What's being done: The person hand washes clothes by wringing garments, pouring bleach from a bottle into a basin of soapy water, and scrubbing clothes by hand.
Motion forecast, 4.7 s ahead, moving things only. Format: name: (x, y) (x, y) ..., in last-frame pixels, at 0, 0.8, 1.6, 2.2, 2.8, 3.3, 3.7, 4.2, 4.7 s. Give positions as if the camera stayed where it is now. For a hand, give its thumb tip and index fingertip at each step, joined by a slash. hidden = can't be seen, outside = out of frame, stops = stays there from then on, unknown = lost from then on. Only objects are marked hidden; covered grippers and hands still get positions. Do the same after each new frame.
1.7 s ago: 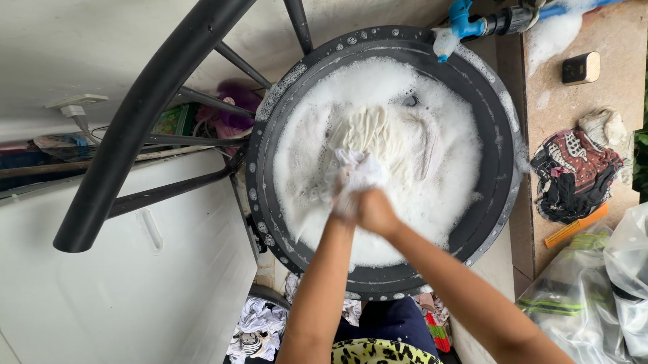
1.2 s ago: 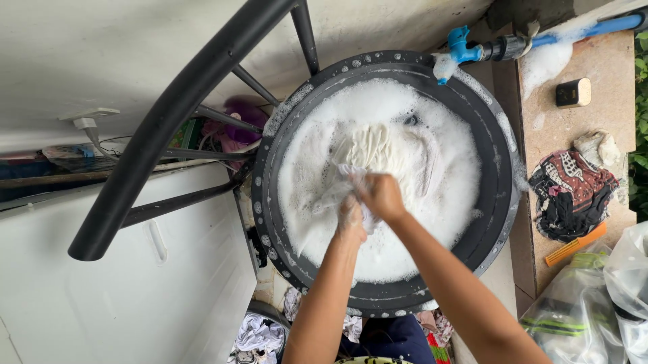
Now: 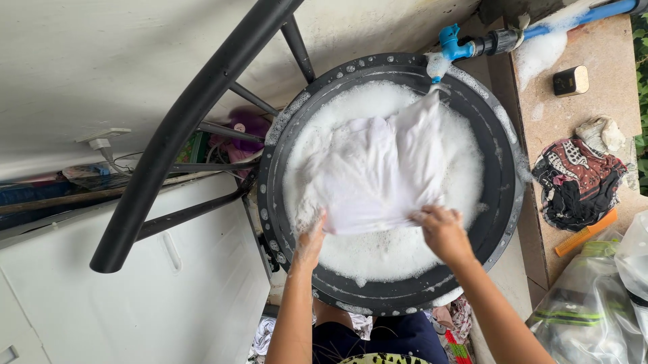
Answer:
white tank top: (377, 174) (374, 177) (373, 205) (372, 215) (382, 225) (360, 220) (366, 222) (382, 206) (377, 183)
left hand: (325, 214)/(323, 212) (319, 202)/(327, 195) (352, 199)/(363, 193) (346, 205)/(354, 199) (357, 217)/(363, 215) (318, 204)/(342, 197) (356, 209)/(362, 208) (337, 209)/(346, 225) (336, 208)/(335, 200)
right hand: (421, 223)/(413, 218) (362, 203)/(366, 185) (358, 221)/(355, 223) (386, 243)/(388, 233) (357, 226)/(363, 220) (391, 247)/(394, 240) (356, 204)/(359, 210) (415, 171)/(421, 171) (401, 234)/(399, 206)

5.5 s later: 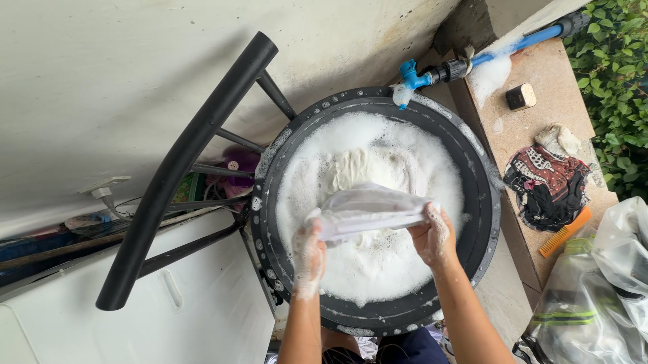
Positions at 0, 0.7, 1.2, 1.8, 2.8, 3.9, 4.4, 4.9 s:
white tank top: (371, 212) (352, 227) (362, 228) (388, 264) (347, 274) (366, 254) (377, 274) (423, 298)
left hand: (324, 224)/(326, 214) (344, 215)/(365, 215) (350, 223)/(363, 225) (343, 259)/(346, 252) (342, 243)/(337, 233) (353, 249)/(359, 254) (366, 262)/(356, 262) (391, 286)/(408, 285)
right hand: (425, 203)/(415, 198) (338, 241)/(337, 240) (342, 233)/(345, 237) (426, 271)/(432, 263) (365, 274)/(364, 272) (374, 240)/(374, 238) (386, 272)/(393, 273) (460, 302)/(438, 280)

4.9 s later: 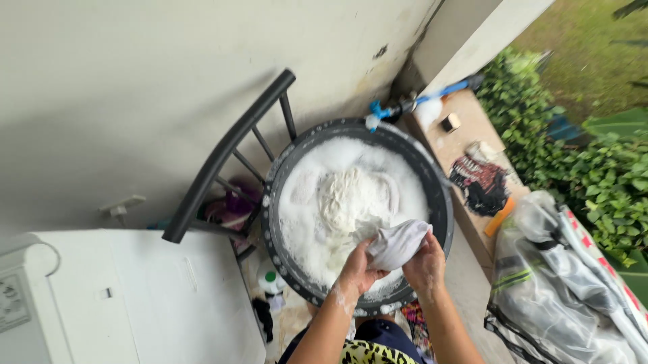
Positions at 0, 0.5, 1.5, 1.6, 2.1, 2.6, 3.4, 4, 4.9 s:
white tank top: (396, 244) (410, 232) (400, 187) (394, 188) (429, 156) (420, 197) (419, 190) (450, 155) (457, 176)
left hand: (373, 239)/(386, 242) (385, 216)/(386, 216) (385, 174)/(377, 147) (382, 175)/(377, 146) (427, 175)/(418, 145) (420, 162)/(414, 152) (389, 114)/(406, 145) (379, 217)/(360, 199) (374, 78)/(395, 101)
right hand: (420, 236)/(404, 227) (410, 220)/(407, 220) (442, 185)/(425, 158) (438, 169)/(428, 153) (442, 135)/(429, 138) (432, 179)/(438, 140) (456, 145)/(467, 115) (589, 134)/(536, 23) outside/(497, 81)

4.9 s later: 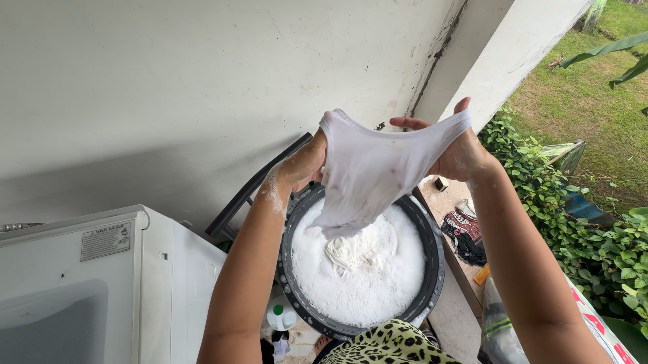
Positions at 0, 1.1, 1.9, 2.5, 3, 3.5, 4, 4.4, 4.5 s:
white tank top: (373, 170) (364, 190) (371, 189) (359, 152) (354, 128) (353, 142) (346, 251) (345, 259) (345, 257)
left hand: (323, 117)/(348, 135) (314, 139)/(352, 150) (326, 155)/(333, 148) (326, 129)/(333, 117) (306, 86)/(313, 73) (314, 104)/(317, 100) (325, 297)/(328, 292) (321, 316)/(327, 313) (321, 314)/(326, 312)
right hand: (471, 100)/(394, 123) (430, 129)/(396, 155) (432, 133)/(407, 128) (404, 113)/(395, 101) (401, 80)/(400, 55) (409, 100)/(400, 80) (399, 291)/(392, 279) (397, 306)/(393, 304) (399, 305)/(395, 302)

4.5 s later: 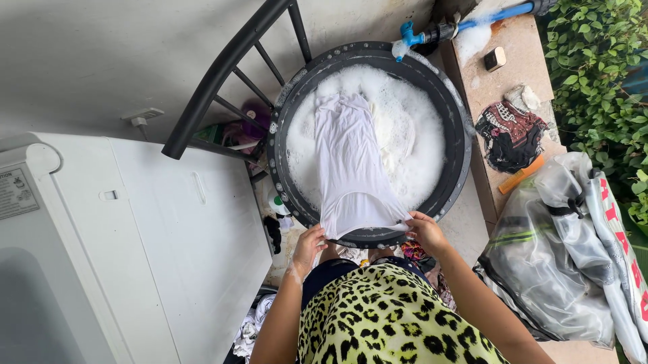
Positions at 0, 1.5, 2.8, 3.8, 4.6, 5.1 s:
white tank top: (350, 167) (385, 116) (379, 168) (372, 154) (361, 196) (360, 198)
left hand: (321, 229)/(326, 223) (335, 115)/(314, 115) (333, 187)/(334, 188) (335, 138)/(336, 134) (357, 210)/(354, 192) (348, 206)/(339, 195)
right hand: (408, 221)/(404, 218) (484, 90)/(489, 77) (460, 179)/(459, 178) (430, 128)/(416, 124) (372, 207)/(373, 190) (377, 208)/(380, 195)

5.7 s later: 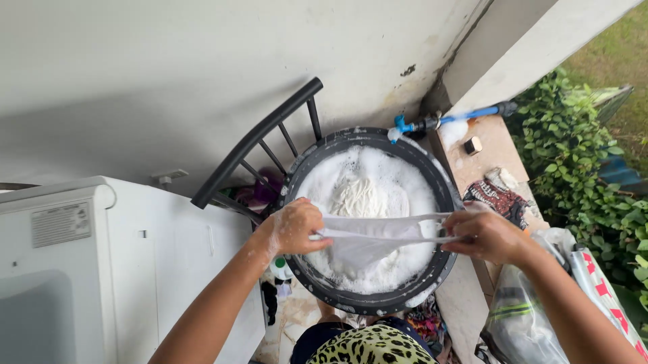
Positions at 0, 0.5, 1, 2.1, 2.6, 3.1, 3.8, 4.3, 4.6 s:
white tank top: (373, 239) (386, 199) (379, 219) (365, 214) stops
white bleach jug with green cap: (281, 267) (281, 267) (281, 267) (281, 267) (281, 267) (281, 257) (278, 311) (268, 313) (283, 299)
left hand: (327, 239)/(313, 239) (322, 169)/(305, 174) (315, 194)/(326, 176) (306, 218)/(305, 214) (279, 297)/(282, 295) (294, 270)/(281, 266) (285, 314)/(282, 314) (279, 324)/(277, 319) (306, 299)/(299, 299)
right hand: (447, 246)/(448, 241) (484, 201)/(493, 201) (478, 201)/(467, 196) (413, 209)/(409, 204) (345, 250)/(340, 254) (302, 283)/(304, 254) (327, 353)/(321, 347) (344, 363)/(342, 361) (338, 297)/(338, 296)

